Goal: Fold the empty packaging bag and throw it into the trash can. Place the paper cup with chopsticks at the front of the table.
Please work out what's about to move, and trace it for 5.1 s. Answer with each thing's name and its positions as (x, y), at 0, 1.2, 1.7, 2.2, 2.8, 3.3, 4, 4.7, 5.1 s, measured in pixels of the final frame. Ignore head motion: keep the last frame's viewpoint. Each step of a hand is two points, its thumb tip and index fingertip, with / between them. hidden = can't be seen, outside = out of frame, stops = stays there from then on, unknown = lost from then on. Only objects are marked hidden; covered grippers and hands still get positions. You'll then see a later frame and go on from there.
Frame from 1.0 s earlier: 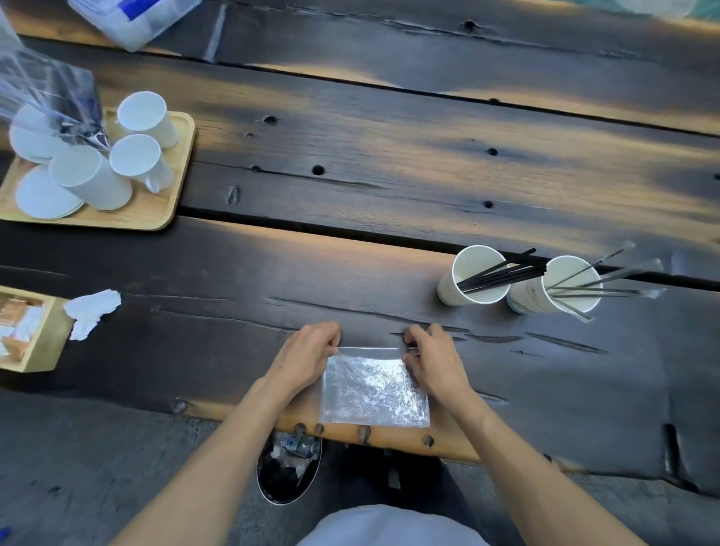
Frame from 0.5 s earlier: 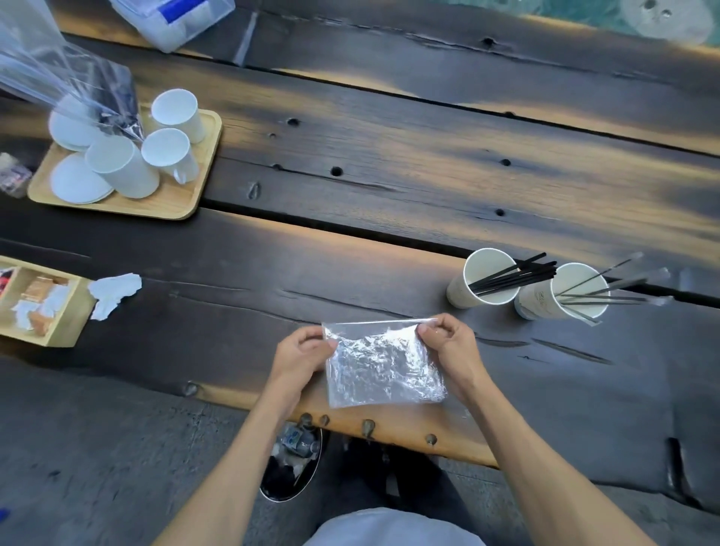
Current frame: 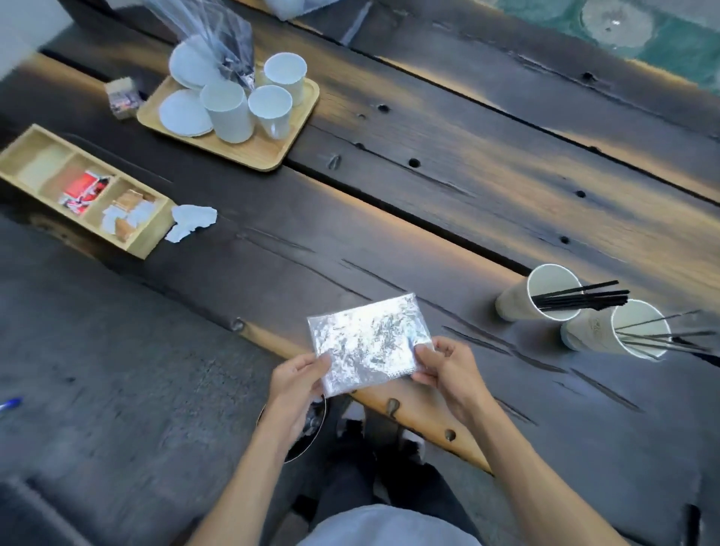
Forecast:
clear plastic packaging bag: (370, 343) (300, 428) (293, 412) (293, 412) (293, 412) hidden hidden hidden hidden
paper cup with black chopsticks: (542, 295) (542, 295) (542, 295) (542, 295) (542, 295) (542, 295) (542, 295) (549, 296) (558, 269)
paper cup with plastic-wrapped sticks: (622, 331) (622, 331) (622, 331) (622, 331) (622, 331) (622, 331) (622, 331) (633, 334) (648, 306)
left hand: (330, 362)/(333, 363) (280, 470)/(274, 472) (270, 465)/(268, 463) (197, 446)/(143, 438) (381, 344)/(295, 245) (661, 380)/(650, 263) (596, 352)/(547, 279) (573, 327)/(553, 277) (582, 298)/(559, 254)
right hand: (414, 348)/(420, 358) (309, 417)/(306, 414) (304, 407)/(300, 407) (232, 400)/(229, 362) (409, 318)/(476, 220) outside (666, 401)/outside (607, 351)/(636, 329) (616, 316)/(649, 305)

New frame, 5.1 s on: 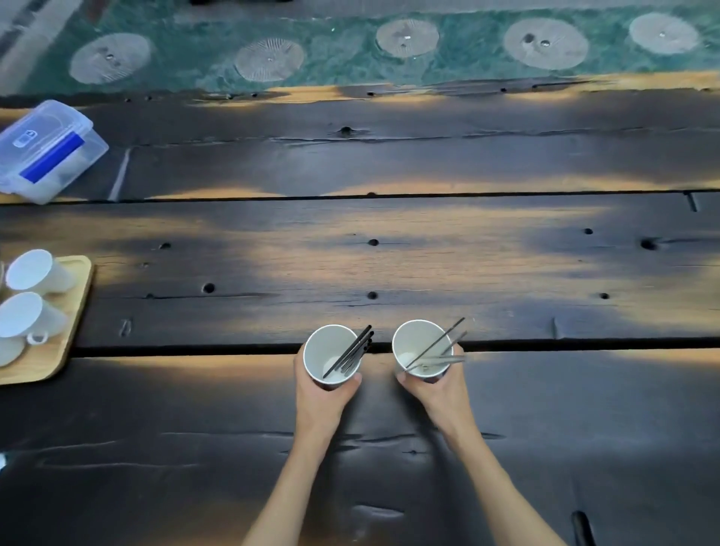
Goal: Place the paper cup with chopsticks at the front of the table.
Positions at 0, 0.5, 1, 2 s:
paper cup with black chopsticks: (333, 356) (329, 221) (336, 151) (337, 149)
paper cup with plastic-wrapped sticks: (422, 351) (424, 216) (414, 149) (406, 147)
left hand: (359, 378)/(323, 345) (353, 241)/(323, 213) (356, 167)/(328, 141) (348, 173)/(308, 150)
right hand: (398, 378)/(428, 346) (401, 238)/(427, 217) (397, 168)/(423, 144) (395, 172)/(430, 148)

